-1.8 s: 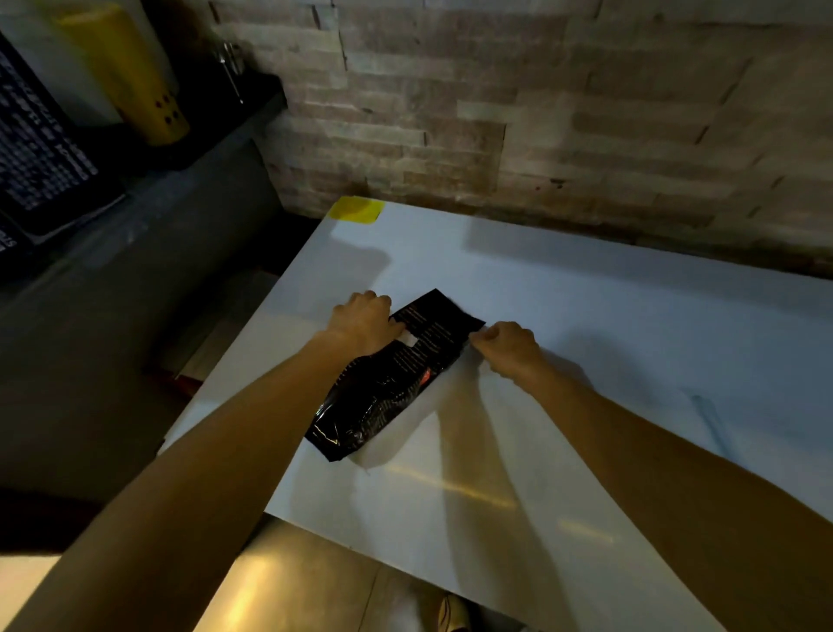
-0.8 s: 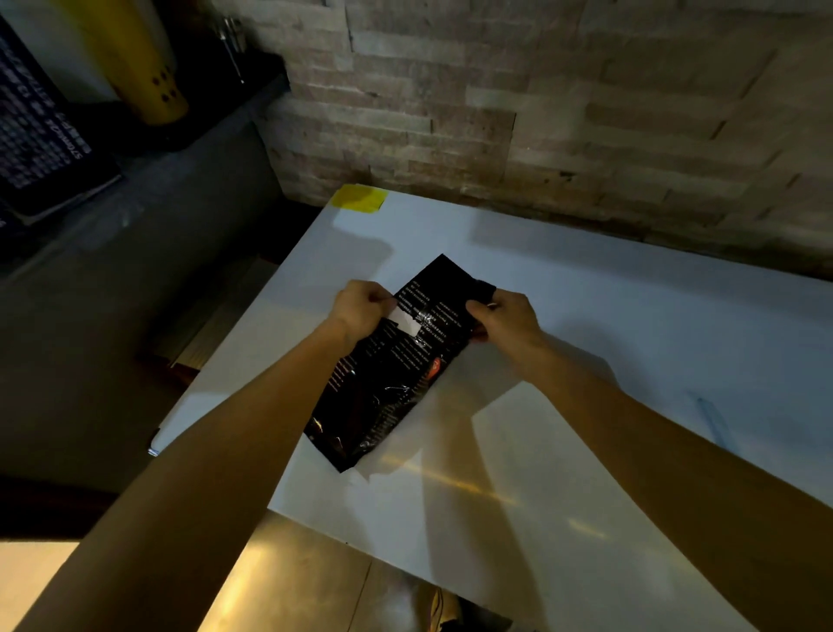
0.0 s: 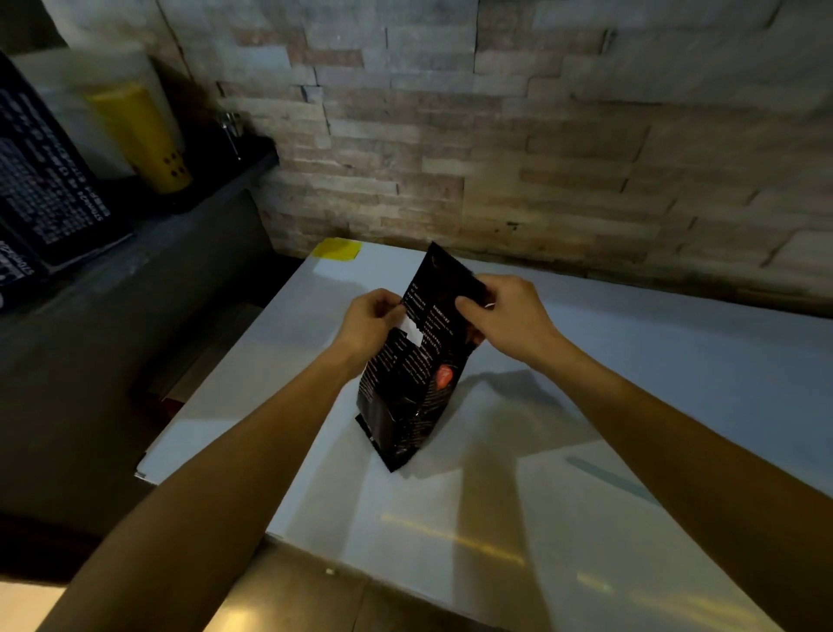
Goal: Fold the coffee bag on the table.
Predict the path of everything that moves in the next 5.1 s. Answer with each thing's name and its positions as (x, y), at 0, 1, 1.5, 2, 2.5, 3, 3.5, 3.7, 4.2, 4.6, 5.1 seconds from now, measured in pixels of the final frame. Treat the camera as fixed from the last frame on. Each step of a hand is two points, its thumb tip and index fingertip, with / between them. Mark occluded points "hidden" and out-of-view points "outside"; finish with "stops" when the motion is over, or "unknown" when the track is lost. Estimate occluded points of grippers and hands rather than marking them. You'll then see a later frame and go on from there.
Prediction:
black coffee bag: (419, 362) (454, 385) (444, 367) (506, 375) (520, 384) (517, 389) (518, 397) stops
light blue sealing clip: (612, 478) (612, 478) (612, 478) (612, 478) (612, 478) (612, 478) (612, 478) (612, 478) (612, 478) (612, 478) (651, 469)
left hand: (400, 308)/(407, 312) (448, 358)/(440, 339) (417, 334)/(429, 345) (464, 338)/(470, 338) (472, 324)/(498, 332) (488, 339)/(497, 337) (491, 323)/(501, 312) (491, 321)/(501, 311) (499, 318)/(504, 307) stops
right hand: (461, 298)/(466, 310) (444, 285)/(461, 316) (520, 281)/(516, 280) (530, 346)/(521, 325) (536, 358)/(540, 348) (529, 355)/(530, 332) (543, 337)/(535, 317) (545, 331)/(536, 322) (548, 329)/(536, 332) (599, 371)/(593, 360) (643, 509)/(651, 472)

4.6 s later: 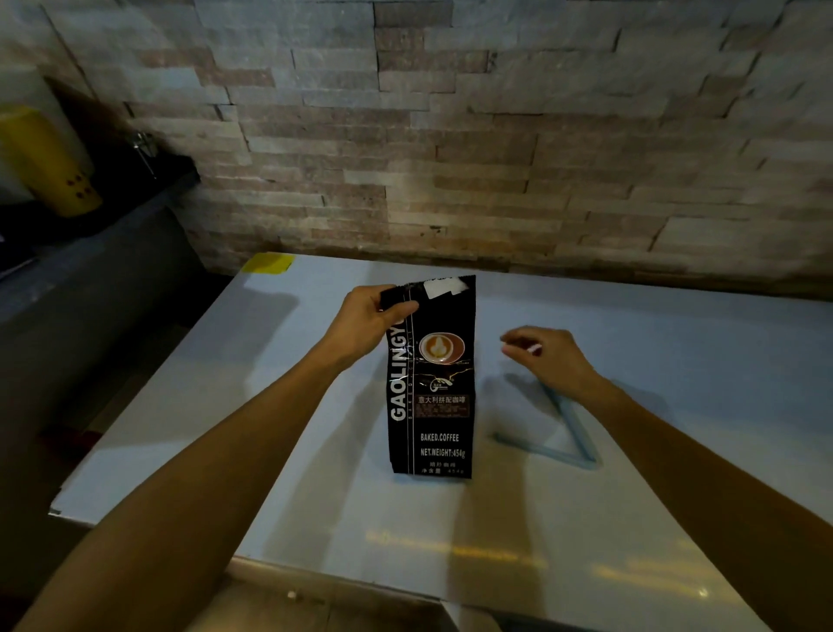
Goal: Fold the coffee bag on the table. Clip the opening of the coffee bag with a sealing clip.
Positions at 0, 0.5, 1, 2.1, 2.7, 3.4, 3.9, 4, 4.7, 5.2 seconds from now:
light blue sealing clip: (562, 450) (551, 428) (559, 420) (436, 361) (427, 368) (415, 368) stops
left hand: (411, 303)/(417, 301) (410, 304)/(414, 300) (408, 304)/(415, 300) (407, 306)/(413, 302) (408, 308)/(411, 310) (402, 308)/(410, 307) (387, 355)/(376, 318) (387, 377)/(376, 337) (385, 371)/(385, 362) (388, 367)/(387, 361)
right hand: (504, 349)/(501, 340) (558, 469)/(564, 437) (585, 449)/(587, 445) (476, 359)/(471, 355) (455, 361)/(473, 349) (442, 362)/(442, 352) (438, 363)/(438, 353) (439, 362)/(440, 353) (442, 362)/(440, 351) (443, 361)/(447, 347)

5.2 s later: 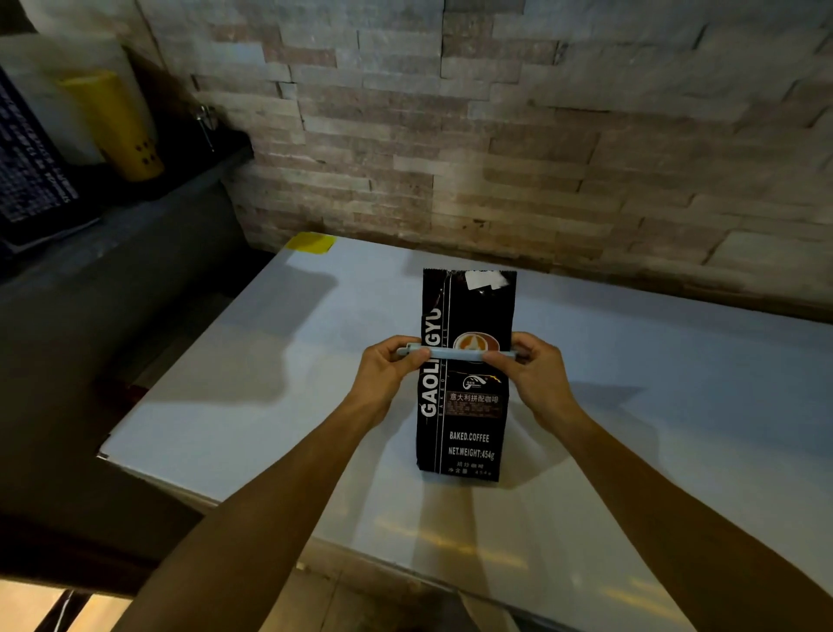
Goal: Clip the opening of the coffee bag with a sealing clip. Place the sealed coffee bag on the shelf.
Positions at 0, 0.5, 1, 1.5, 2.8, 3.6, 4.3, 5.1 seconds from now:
black coffee bag: (465, 378) (464, 378) (465, 399) (469, 419) (541, 94) hidden outside outside
light blue sealing clip: (458, 353) (460, 355) (463, 360) (467, 363) outside hidden hidden outside
left hand: (428, 354)/(427, 348) (427, 351)/(430, 327) (426, 357)/(434, 331) (435, 360)/(440, 358) outside unknown
right hand: (484, 353)/(490, 340) (486, 360)/(489, 337) (490, 366)/(488, 333) (495, 371)/(500, 361) outside unknown

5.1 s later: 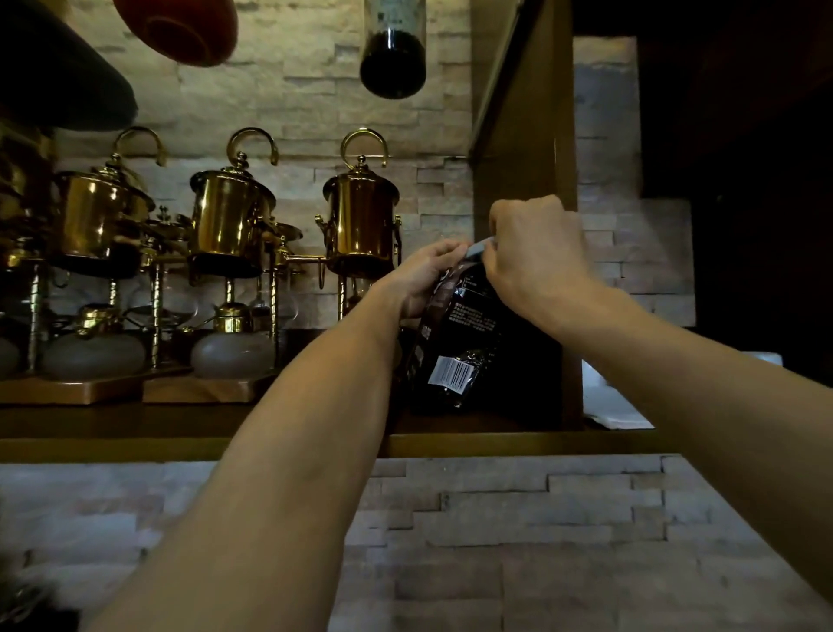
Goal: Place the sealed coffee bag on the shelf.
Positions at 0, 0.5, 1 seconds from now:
light blue sealing clip: (478, 248) (502, 263) (497, 268)
left hand: (471, 252)/(479, 252) (493, 268)/(501, 270) (468, 275)/(475, 286)
right hand: (492, 233)/(497, 226) (526, 242)/(524, 231) (508, 266)/(515, 266)

